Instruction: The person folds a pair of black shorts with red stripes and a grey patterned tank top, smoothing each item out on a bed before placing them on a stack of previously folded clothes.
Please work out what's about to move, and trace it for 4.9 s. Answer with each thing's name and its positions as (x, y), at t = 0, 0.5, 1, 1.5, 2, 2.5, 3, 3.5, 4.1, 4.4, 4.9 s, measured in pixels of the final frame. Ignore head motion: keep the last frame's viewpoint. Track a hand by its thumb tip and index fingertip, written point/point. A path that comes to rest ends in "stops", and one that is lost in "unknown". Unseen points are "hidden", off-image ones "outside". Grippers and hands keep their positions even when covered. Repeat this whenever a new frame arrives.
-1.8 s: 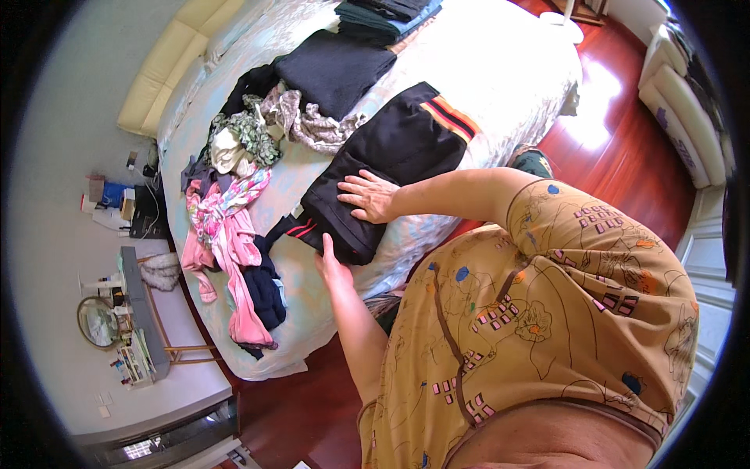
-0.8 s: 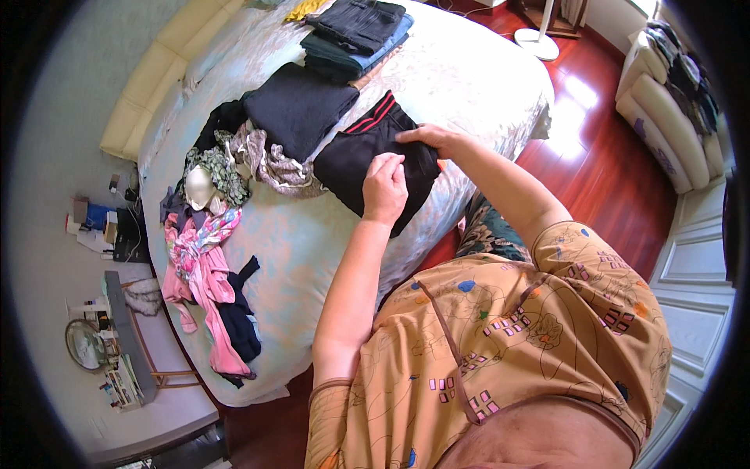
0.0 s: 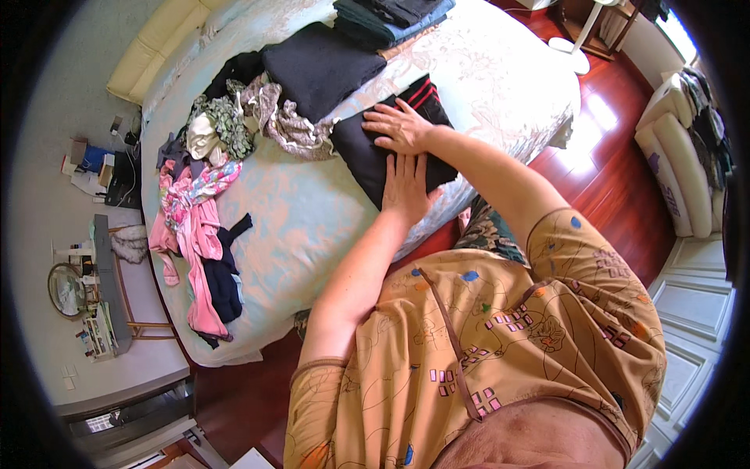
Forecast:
black shorts with red stripes: (393, 147) (395, 149) (398, 142) (396, 161) (395, 167) (456, 99) (505, 36) (487, 42) stops
left hand: (440, 188)/(421, 147) (380, 172)/(352, 151) (399, 174)/(387, 163) (393, 198)/(387, 184) (329, 199)/(315, 192) (314, 215)/(306, 207) (316, 213)/(308, 205) (311, 222)/(302, 214) (325, 206)/(316, 198) (322, 208)/(313, 202) (258, 263)/(247, 259)
right hand: (377, 140)/(365, 123) (421, 141)/(407, 122) (427, 121)/(438, 114) (423, 139)/(422, 150) (430, 156)/(421, 145) (491, 96)/(477, 96) (521, 53)/(514, 53) (536, 50)/(531, 72) (465, 61)/(463, 45) (374, 154)/(368, 131) (383, 150)/(373, 130)

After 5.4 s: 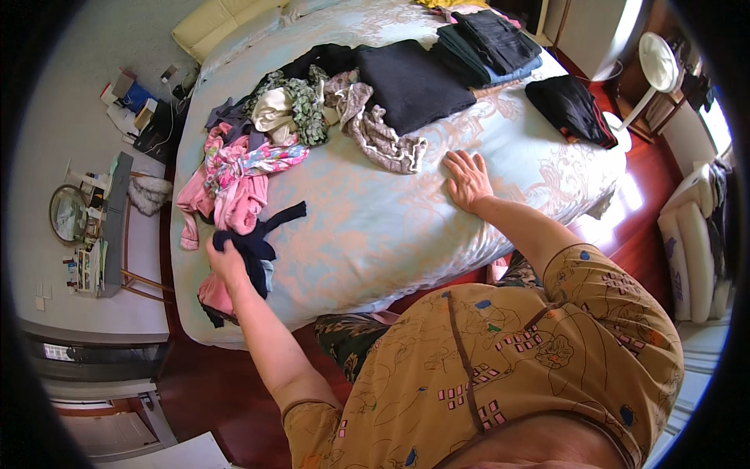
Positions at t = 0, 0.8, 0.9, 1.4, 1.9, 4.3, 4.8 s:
grey patterned tank top: (377, 134) (373, 163) (370, 199) (361, 269) (333, 215) (228, 88) (367, 210)
navy blue garment: (250, 250) (259, 266) stops
left hand: (229, 236)/(213, 234) (379, 212)/(379, 210) (367, 255)/(367, 254) (306, 322)/(307, 314) (226, 291)/(228, 282) (112, 256)/(90, 237) (81, 209)/(74, 182)
right hand: (451, 181)/(447, 159) (446, 182)/(444, 160) (448, 181)/(446, 160) (372, 249)/(354, 224) (403, 71)/(392, 68) (523, 76)/(494, 13) (563, 5)/outside

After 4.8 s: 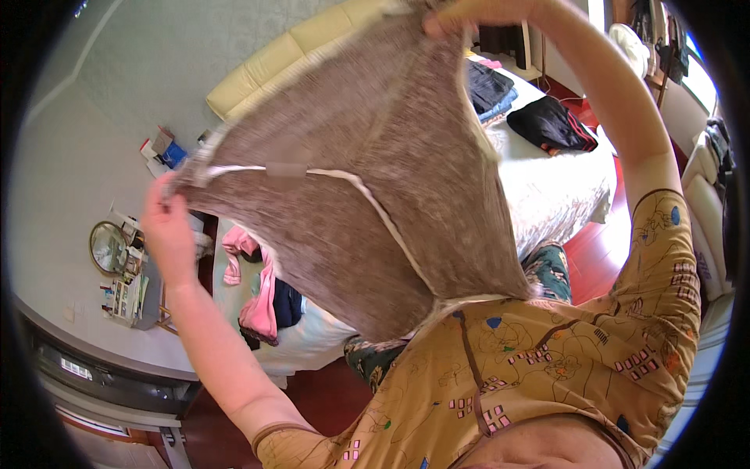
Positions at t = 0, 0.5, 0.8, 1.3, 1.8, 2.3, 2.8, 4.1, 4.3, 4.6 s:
grey patterned tank top: (369, 193) (446, 258) (440, 268) (388, 220) (408, 243) (410, 244) (409, 239) stops
left hand: (180, 189)/(177, 171) (290, 338)/(299, 327) (270, 324)/(274, 312) (276, 189)/(274, 179) (372, 304)/(368, 310) (367, 307)/(359, 314) (435, 288)/(427, 280) (459, 284)/(446, 248) stops
right hand: (451, 50)/(464, 29) (562, 212)/(558, 201) (555, 166)/(541, 153) (405, 98)/(400, 93) (487, 231)/(496, 234) (502, 236)/(505, 235) (447, 281)/(444, 276) (434, 242)/(427, 229) (439, 211)/(433, 193) (447, 219)/(444, 195)

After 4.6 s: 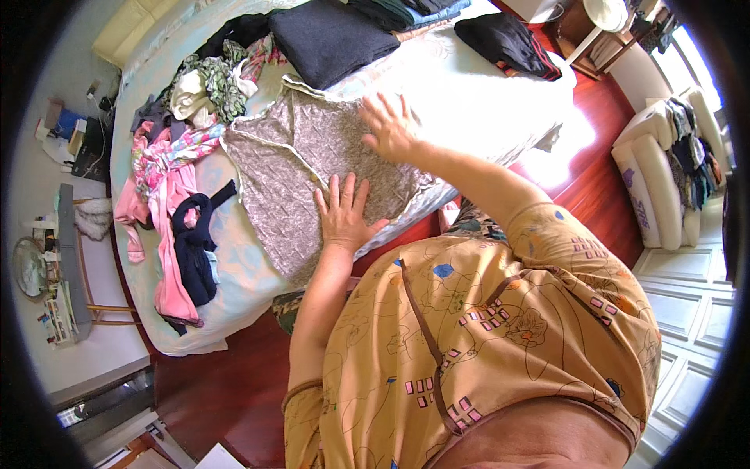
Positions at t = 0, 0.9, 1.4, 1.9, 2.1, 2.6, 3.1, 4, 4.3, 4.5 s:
left hand: (385, 222)/(365, 181) (378, 220)/(362, 175) (372, 206)/(336, 170) (267, 217)/(243, 213) (299, 191)/(273, 182) (274, 184)/(250, 174) (259, 232)/(232, 228) (341, 249)/(316, 211) (320, 258)/(285, 221) (315, 262)/(279, 228)
right hand: (365, 145)/(359, 115) (429, 179)/(439, 174) (366, 201)/(349, 186) (345, 227)/(324, 188) (345, 227)/(324, 187) (344, 227)/(323, 188) (343, 223)/(324, 187) (343, 222)/(323, 186) (349, 222)/(329, 182) (379, 194)/(365, 154)

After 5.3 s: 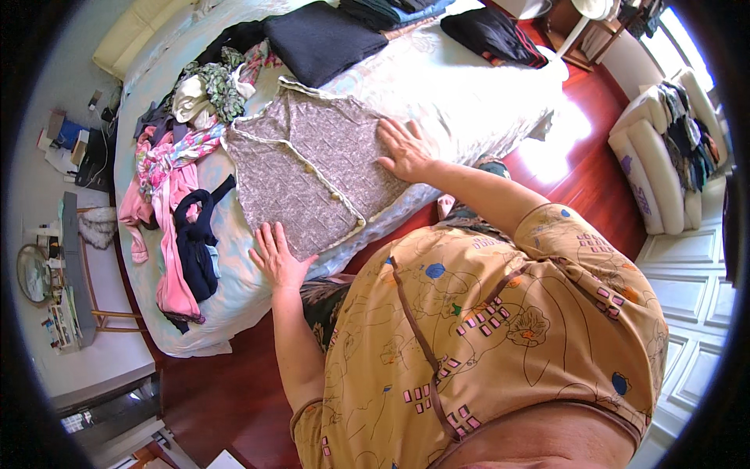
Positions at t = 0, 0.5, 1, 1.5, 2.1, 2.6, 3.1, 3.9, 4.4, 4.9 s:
left hand: (313, 258)/(277, 223) (312, 259)/(276, 223) (316, 260)/(280, 225) (318, 263)/(280, 225) (265, 217)/(253, 217) (271, 218)/(256, 216) (270, 217)/(256, 215) (269, 217)/(255, 215) (263, 143)/(250, 136) (237, 134)/(232, 136)
right hand: (378, 162)/(377, 130) (335, 149)/(327, 127) (312, 152)/(300, 134) (317, 142)/(310, 121) (339, 51)/(341, 62) (331, 33)/(331, 40) (349, 53)/(358, 51) (296, 104)/(294, 83) (304, 99)/(298, 83) (303, 101)/(298, 84)

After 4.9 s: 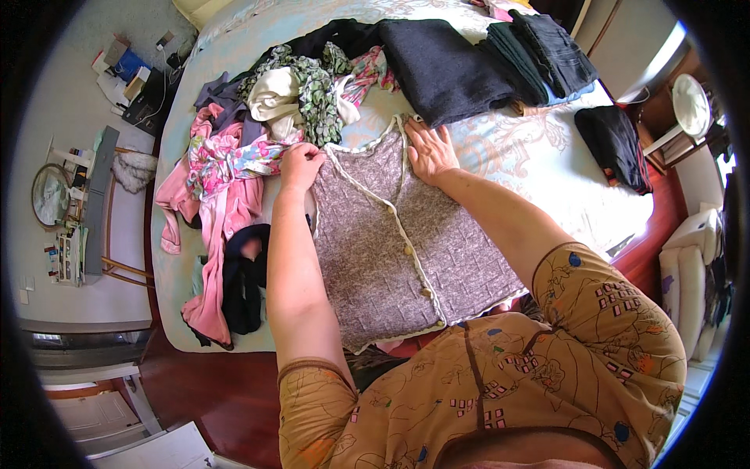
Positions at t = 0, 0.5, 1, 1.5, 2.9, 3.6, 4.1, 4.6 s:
left hand: (322, 157)/(315, 156) (306, 148)/(297, 149) (353, 167)/(316, 150) (357, 218)/(332, 196) (493, 228)/(483, 194) (495, 208)/(475, 169) (475, 179)/(441, 146) (496, 308)/(500, 275)
right hand: (411, 148)/(410, 124) (412, 147)/(410, 123) (410, 147)/(408, 122) (415, 151)/(410, 124) (501, 274)/(507, 239) (502, 279)/(506, 245) (507, 285)/(510, 252) (510, 280)/(513, 248)

